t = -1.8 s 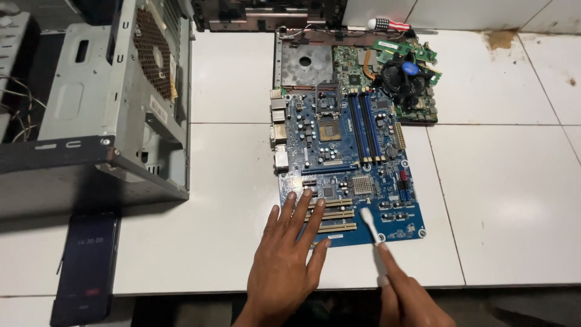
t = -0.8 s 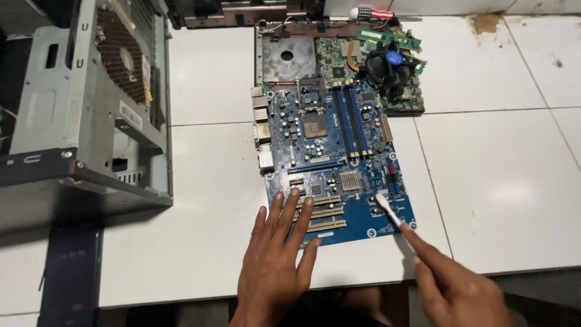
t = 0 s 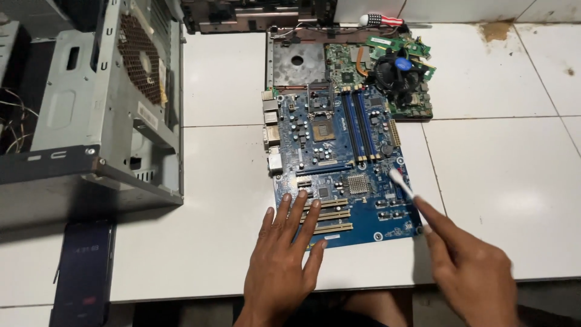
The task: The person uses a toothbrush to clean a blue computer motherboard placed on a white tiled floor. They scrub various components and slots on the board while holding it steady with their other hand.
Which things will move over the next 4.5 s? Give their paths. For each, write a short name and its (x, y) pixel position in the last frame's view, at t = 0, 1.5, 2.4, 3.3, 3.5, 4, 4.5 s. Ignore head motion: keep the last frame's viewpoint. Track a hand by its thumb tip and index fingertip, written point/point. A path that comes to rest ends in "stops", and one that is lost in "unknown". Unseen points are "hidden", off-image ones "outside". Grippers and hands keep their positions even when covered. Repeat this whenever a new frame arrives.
white and purple toothbrush: (414, 198) (431, 246) (395, 246) (367, 199) (371, 218) (361, 199) (359, 215)
right hand: (433, 237)/(424, 198) (442, 280)/(441, 247) (409, 272)/(406, 244) (373, 241)/(369, 201) (377, 253)/(375, 215) (366, 236)/(366, 196) (366, 257)/(353, 217)

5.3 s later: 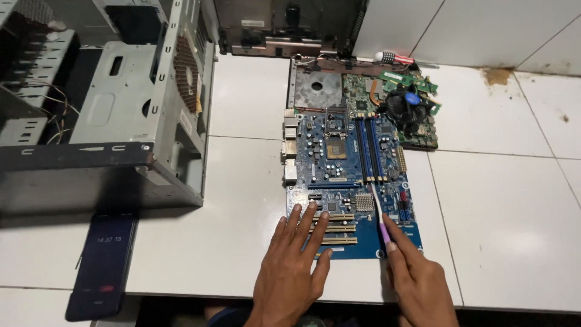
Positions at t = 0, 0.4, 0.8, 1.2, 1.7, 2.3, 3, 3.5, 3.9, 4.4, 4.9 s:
white and purple toothbrush: (381, 223) (371, 252) (384, 228) (387, 215) (363, 199) (370, 203) (363, 204) (375, 192) (373, 197) (331, 204) (349, 205)
left hand: (330, 251)/(327, 214) (330, 252)/(327, 214) (329, 253)/(326, 215) (329, 254)/(325, 216) (328, 253)/(324, 216) (329, 253)/(325, 216) (329, 254)/(325, 216) (328, 254)/(325, 217) (325, 252)/(323, 215) (326, 252)/(322, 213) (332, 253)/(297, 212)
right hand: (393, 245)/(386, 216) (382, 286)/(374, 246) (395, 266)/(389, 225) (417, 241)/(393, 212) (389, 203)/(370, 195) (398, 198)/(375, 197) (389, 210)/(370, 202) (405, 198)/(386, 191) (395, 207)/(385, 193) (351, 213)/(341, 203) (379, 217)/(360, 207)

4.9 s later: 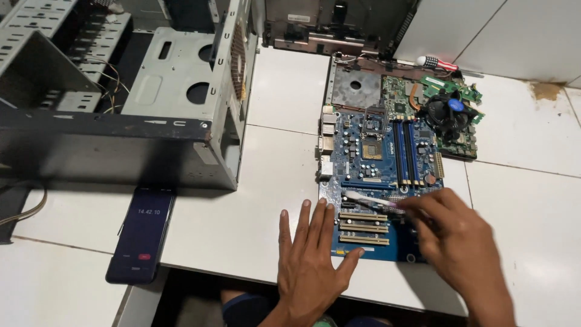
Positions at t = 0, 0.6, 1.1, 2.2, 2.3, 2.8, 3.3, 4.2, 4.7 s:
white and purple toothbrush: (384, 203) (374, 227) (376, 242) (352, 263) (348, 273) (354, 249) (384, 255) (374, 256) (378, 260)
right hand: (414, 219)/(396, 207) (401, 242)/(386, 229) (400, 271)/(383, 245) (343, 297)/(363, 286) (346, 306)/(352, 282) (353, 281)/(357, 253) (382, 286)/(386, 278) (379, 287)/(378, 259) (378, 293)/(382, 263)

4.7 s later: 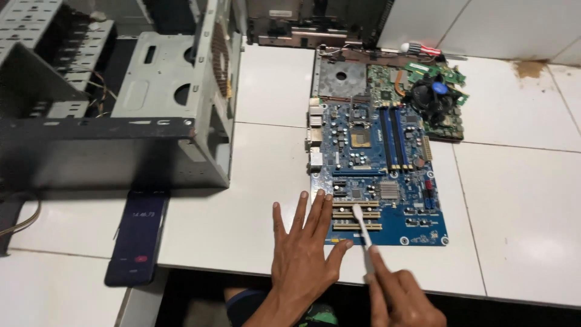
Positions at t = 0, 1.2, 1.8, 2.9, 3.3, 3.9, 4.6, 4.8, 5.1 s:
white and purple toothbrush: (369, 243) (386, 254) (381, 248) (474, 239) (449, 221) (509, 166) (431, 119) (436, 121) (489, 135)
blue computer motherboard: (374, 171) (374, 171) (374, 171) (374, 171) (376, 176) (382, 217) (367, 199) (374, 197) (392, 195)
left hand: (351, 241)/(330, 195) (352, 239)/(332, 193) (353, 239)/(332, 193) (317, 193)/(298, 153) (329, 117)/(315, 126) (303, 231)/(312, 221) (321, 253)/(282, 257) (326, 252)/(285, 249) (346, 248)/(299, 245)
right hand: (371, 276)/(372, 246) (382, 297)/(390, 262) (384, 289)/(389, 250) (466, 267)/(469, 250) (438, 238)/(448, 225) (480, 182)/(478, 167) (422, 145)/(421, 136) (429, 146)/(429, 133) (478, 159)/(481, 136)

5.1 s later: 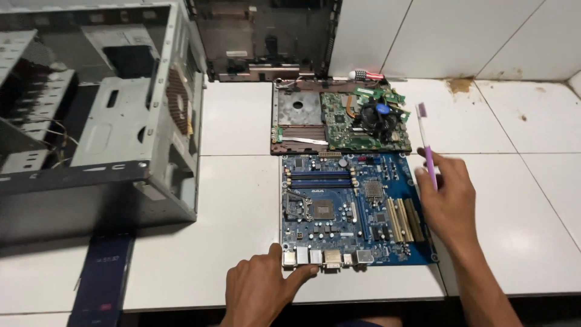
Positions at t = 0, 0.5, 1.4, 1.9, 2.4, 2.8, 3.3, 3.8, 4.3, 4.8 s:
white and purple toothbrush: (427, 147) (385, 296) (396, 276) (384, 276) (334, 279) (328, 276) (313, 289) (332, 268) (327, 241) (398, 237)
left hand: (316, 266)/(273, 268) (335, 269)/(325, 239) (324, 271)/(322, 253) (315, 272)/(324, 250) (283, 273)/(314, 246) (275, 270)/(316, 243) (288, 272)/(303, 234) (297, 269)/(291, 227) (295, 273)/(300, 240) (298, 271)/(302, 249)
right hand: (420, 169)/(421, 148) outside/(392, 298) (431, 299)/(414, 270) (417, 299)/(398, 272) (369, 301)/(354, 277) (362, 297)/(345, 276) (325, 325)/(318, 295) (368, 314)/(342, 264) (353, 244)/(337, 233) (432, 247)/(413, 236)

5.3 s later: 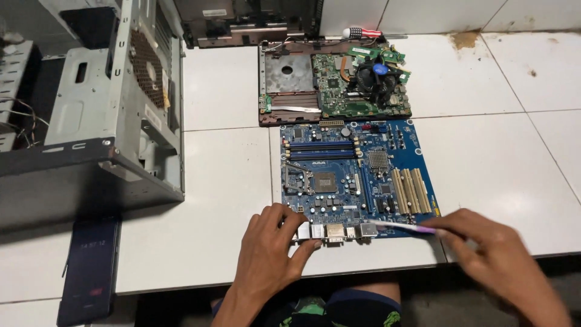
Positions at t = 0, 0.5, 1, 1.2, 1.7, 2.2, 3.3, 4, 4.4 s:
white and purple toothbrush: (406, 227) (395, 257) (400, 248) (411, 242) (412, 256) (422, 257) (462, 258) (461, 241) (456, 237)
left hand: (318, 241)/(303, 224) (324, 243)/(315, 208) (343, 243)/(345, 216) stops
right hand: (441, 238)/(422, 225) (415, 284)/(405, 255) (431, 260)/(420, 248) (436, 257)/(429, 242) (424, 287)/(417, 261) (433, 283)/(426, 258) (482, 282)/(474, 261) (474, 262)/(468, 241) (469, 257)/(465, 235)

